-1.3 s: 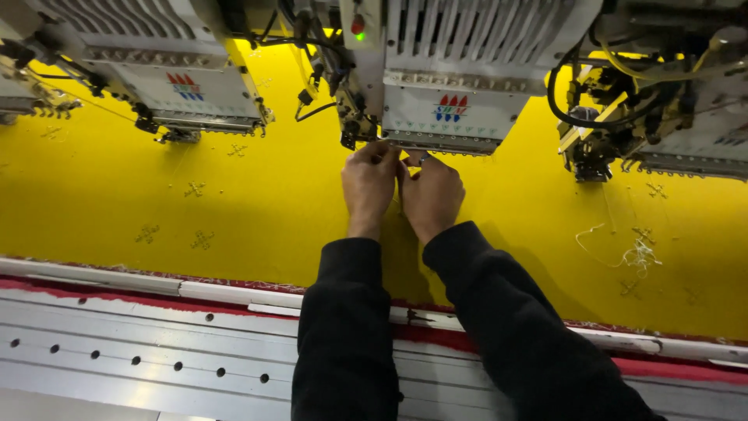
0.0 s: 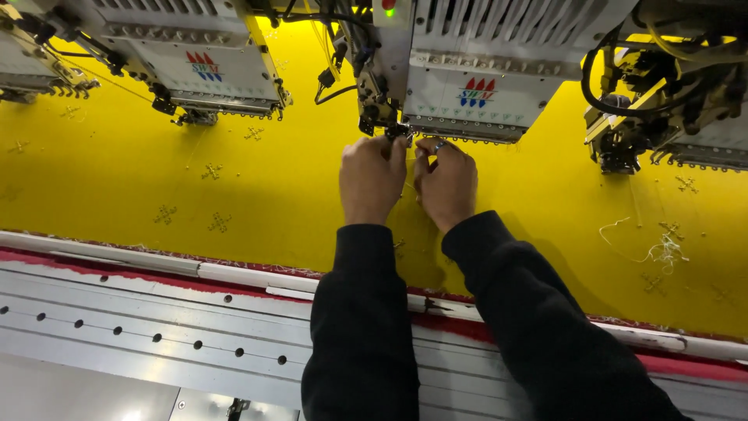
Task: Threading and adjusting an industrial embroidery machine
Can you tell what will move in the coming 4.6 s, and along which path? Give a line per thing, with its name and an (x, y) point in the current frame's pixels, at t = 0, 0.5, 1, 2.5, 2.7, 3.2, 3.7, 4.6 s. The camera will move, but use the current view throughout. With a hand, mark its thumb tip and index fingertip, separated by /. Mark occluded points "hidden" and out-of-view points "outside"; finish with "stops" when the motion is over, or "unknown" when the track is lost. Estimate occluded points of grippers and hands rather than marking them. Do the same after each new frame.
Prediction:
thin white embroidery thread: hidden (402, 179) (406, 186) (407, 185) (412, 183) (414, 183) (417, 184) hidden
left hand: (406, 141)/(396, 162) (398, 145)/(393, 151) (401, 145)/(400, 153) (406, 140)/(413, 139) (415, 137)/(432, 138) (419, 131)/(439, 118) (427, 131)/(437, 116) outside
right hand: (419, 153)/(415, 143) (422, 148)/(418, 140) (418, 151)/(407, 136) (427, 144)/(417, 134) (430, 141)/(420, 135) (425, 144)/(413, 141) (431, 144)/(414, 140) (476, 104)/(464, 114)

